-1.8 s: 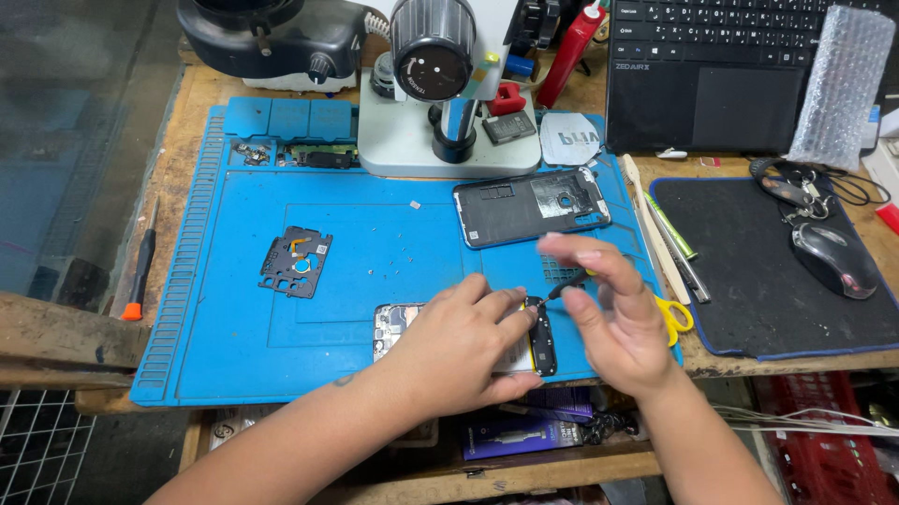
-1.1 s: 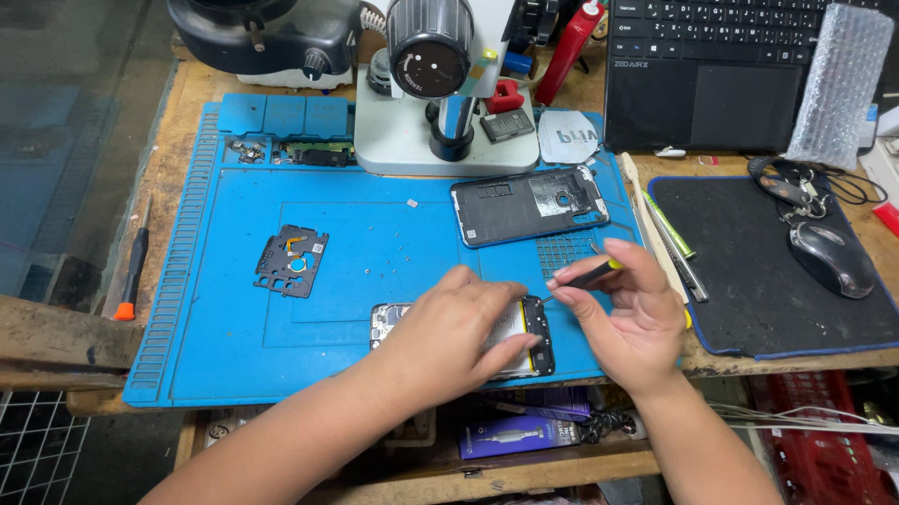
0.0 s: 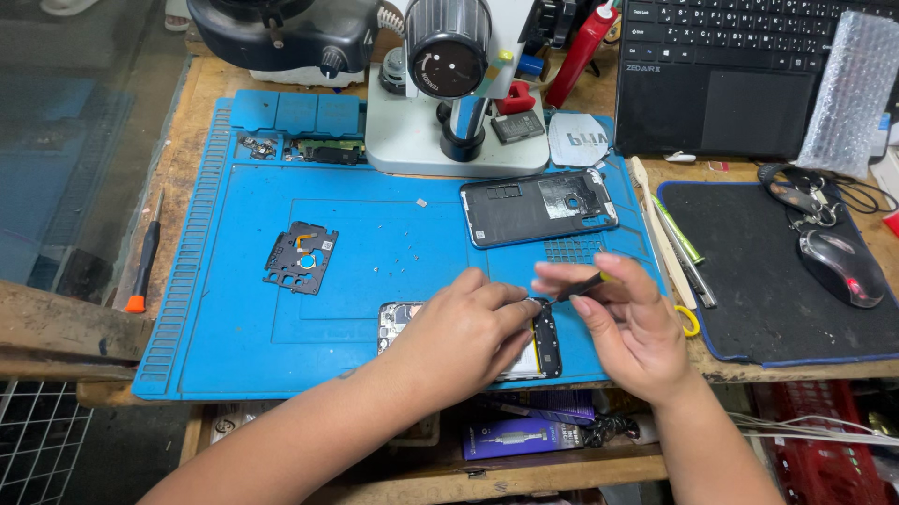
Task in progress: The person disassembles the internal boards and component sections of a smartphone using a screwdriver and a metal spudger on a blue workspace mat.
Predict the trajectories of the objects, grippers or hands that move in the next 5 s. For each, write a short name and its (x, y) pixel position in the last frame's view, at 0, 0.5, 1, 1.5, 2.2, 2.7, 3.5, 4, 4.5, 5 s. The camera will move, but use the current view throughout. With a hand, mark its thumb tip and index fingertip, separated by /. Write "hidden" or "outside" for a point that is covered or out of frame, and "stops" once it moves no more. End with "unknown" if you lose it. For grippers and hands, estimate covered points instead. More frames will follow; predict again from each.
black precision screwdriver with yellow cap: (579, 288) (585, 277) (600, 287) (589, 291) (579, 306) (587, 299) (587, 303) (585, 292) (584, 292) (580, 298)
right hand: (577, 307)/(594, 258) (569, 297)/(610, 238) (575, 311)/(622, 243) (564, 309)/(603, 247) (577, 313)/(581, 291) (594, 312)/(602, 280) (590, 316)/(591, 287) (582, 304)/(592, 273) (567, 308)/(595, 256) (577, 326)/(602, 279)

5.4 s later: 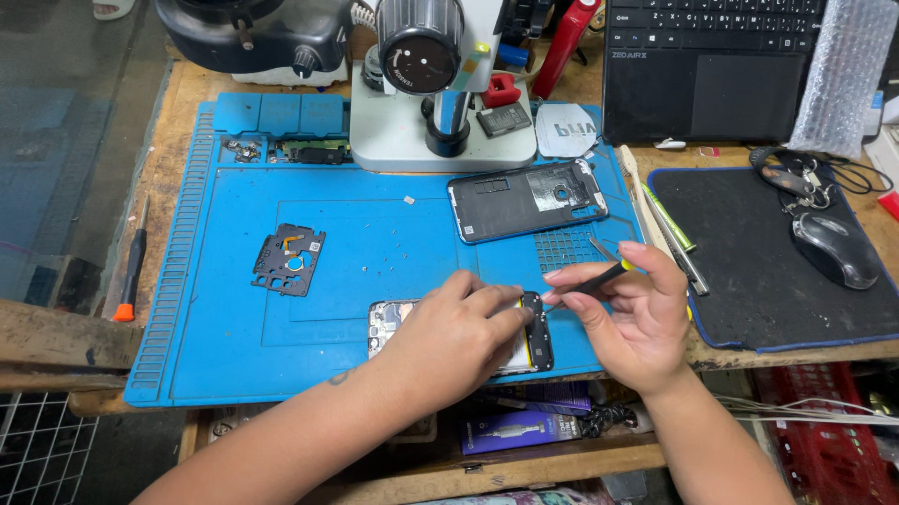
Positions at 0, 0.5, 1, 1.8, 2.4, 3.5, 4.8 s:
black precision screwdriver with yellow cap: (593, 283) (654, 300) (614, 280) (587, 299) (571, 308) (578, 307) (580, 304)
left hand: (512, 344)/(527, 311) (489, 310)/(502, 294) (395, 239)/(409, 220) (510, 362)/(527, 324) (506, 362)/(525, 327) (508, 366)/(527, 330) (513, 377)/(537, 341)
right hand: (575, 301)/(621, 247) (607, 307)/(708, 281) (587, 296)/(657, 237) (565, 315)/(614, 270) (548, 329)/(592, 293) (568, 313)/(585, 286) (578, 314)/(584, 268)

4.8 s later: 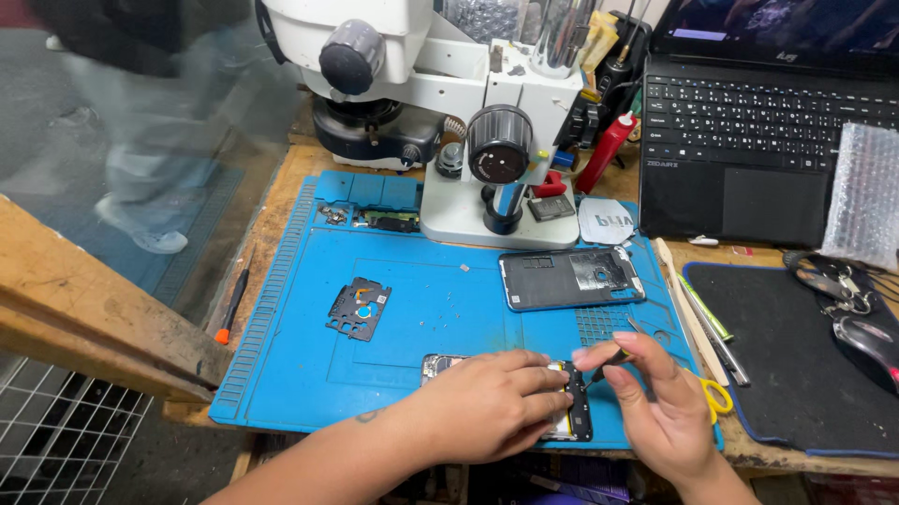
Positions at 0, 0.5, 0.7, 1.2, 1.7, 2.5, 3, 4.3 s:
black precision screwdriver with yellow cap: (608, 365) (610, 371) (613, 372) (610, 363) (615, 362) (616, 358) (630, 360) (612, 383)
left hand: (542, 432)/(566, 398) (542, 428)/(565, 397) (541, 428)/(562, 397) (544, 422)/(562, 393) (539, 422)/(558, 391) (536, 418)/(554, 388) (533, 411)/(550, 380) (531, 411)/(550, 380)
right hand: (606, 374)/(612, 331) (608, 387)/(627, 352) (608, 379)/(631, 347) (609, 372)/(630, 324) (617, 372)/(634, 325) (598, 371)/(633, 319) (614, 373)/(651, 319) (606, 393)/(628, 362)

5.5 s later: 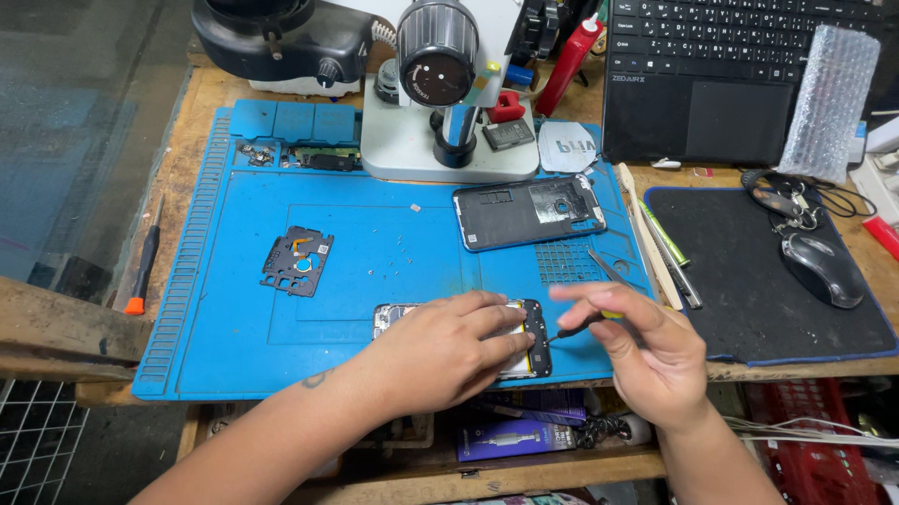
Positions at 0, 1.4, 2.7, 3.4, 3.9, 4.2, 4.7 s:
black precision screwdriver with yellow cap: (580, 325) (575, 331) (575, 318) (566, 327) (575, 327) (567, 334) (565, 347)
right hand: (592, 335)/(592, 303) (567, 345)/(571, 304) (557, 334)/(595, 282) (571, 343)/(579, 315) (560, 351)/(593, 306) (562, 348)/(579, 321) (558, 352)/(573, 334)

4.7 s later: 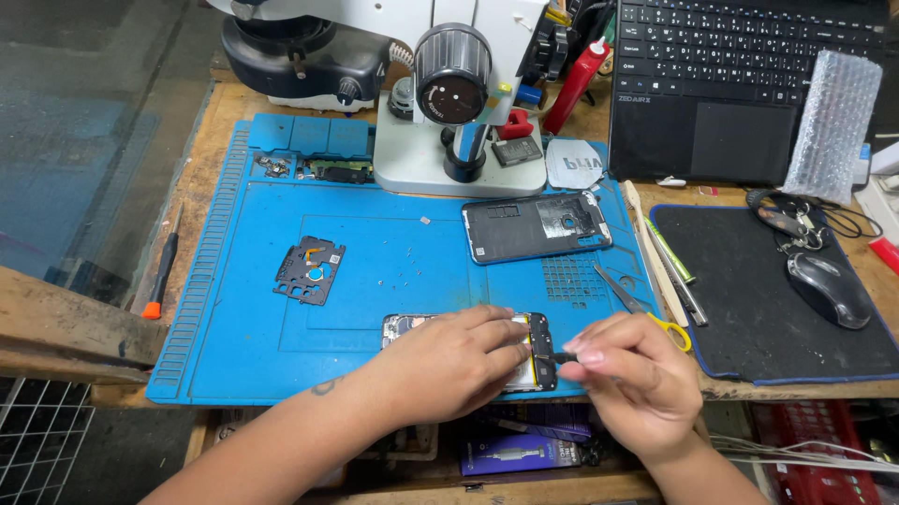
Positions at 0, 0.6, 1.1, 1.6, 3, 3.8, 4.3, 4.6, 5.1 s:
black precision screwdriver with yellow cap: (569, 358) (574, 342) (580, 336) (585, 320) (565, 326) (566, 336) (571, 328) (571, 330) (564, 315)
left hand: (504, 380)/(526, 344) (497, 382)/(523, 348) (501, 379)/(523, 349) (499, 380)/(522, 347) (498, 379)/(522, 347) (499, 378)/(523, 347) (499, 378)/(523, 347) (510, 405)/(523, 348) (506, 388)/(524, 339)
right hand: (562, 363)/(577, 345) (561, 368)/(590, 325) (550, 352)/(593, 302) (563, 336)/(609, 291) (547, 344)/(575, 302) (547, 336)/(564, 311) (568, 341)/(571, 308) (554, 338)/(568, 304) (561, 341)/(578, 290)

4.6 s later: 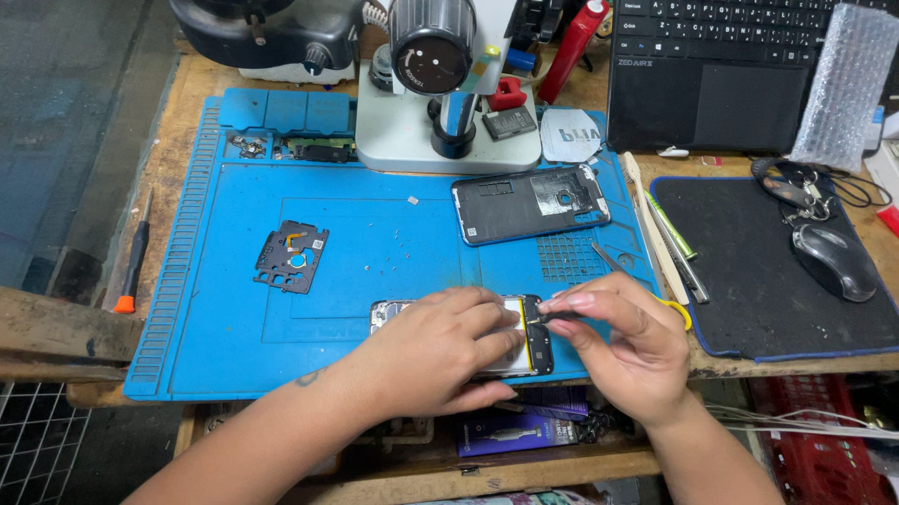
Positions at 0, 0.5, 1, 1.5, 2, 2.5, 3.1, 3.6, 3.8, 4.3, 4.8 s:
black precision screwdriver with yellow cap: (566, 316) (558, 299) (600, 308) (572, 328) (561, 342) (554, 338) (555, 343) (558, 336) (563, 339) (579, 336) (583, 325)
opened smartphone with exposed battery: (461, 338) (459, 331) (451, 318) stops
left hand: (504, 393)/(517, 334) (500, 375)/(517, 324) (484, 361)/(511, 314) (485, 361)/(509, 311) (489, 360)/(510, 312) (490, 358)/(509, 314) (500, 355)/(510, 307) stops
right hand: (548, 323)/(562, 289) (556, 326)/(573, 274) (569, 325)/(636, 269) (548, 347)/(589, 299) (542, 361)/(569, 329) (546, 355)/(560, 332) (547, 351)/(558, 329) (570, 349)/(574, 328) (550, 350)/(569, 318) (572, 347)/(606, 300) (570, 336)/(594, 293)

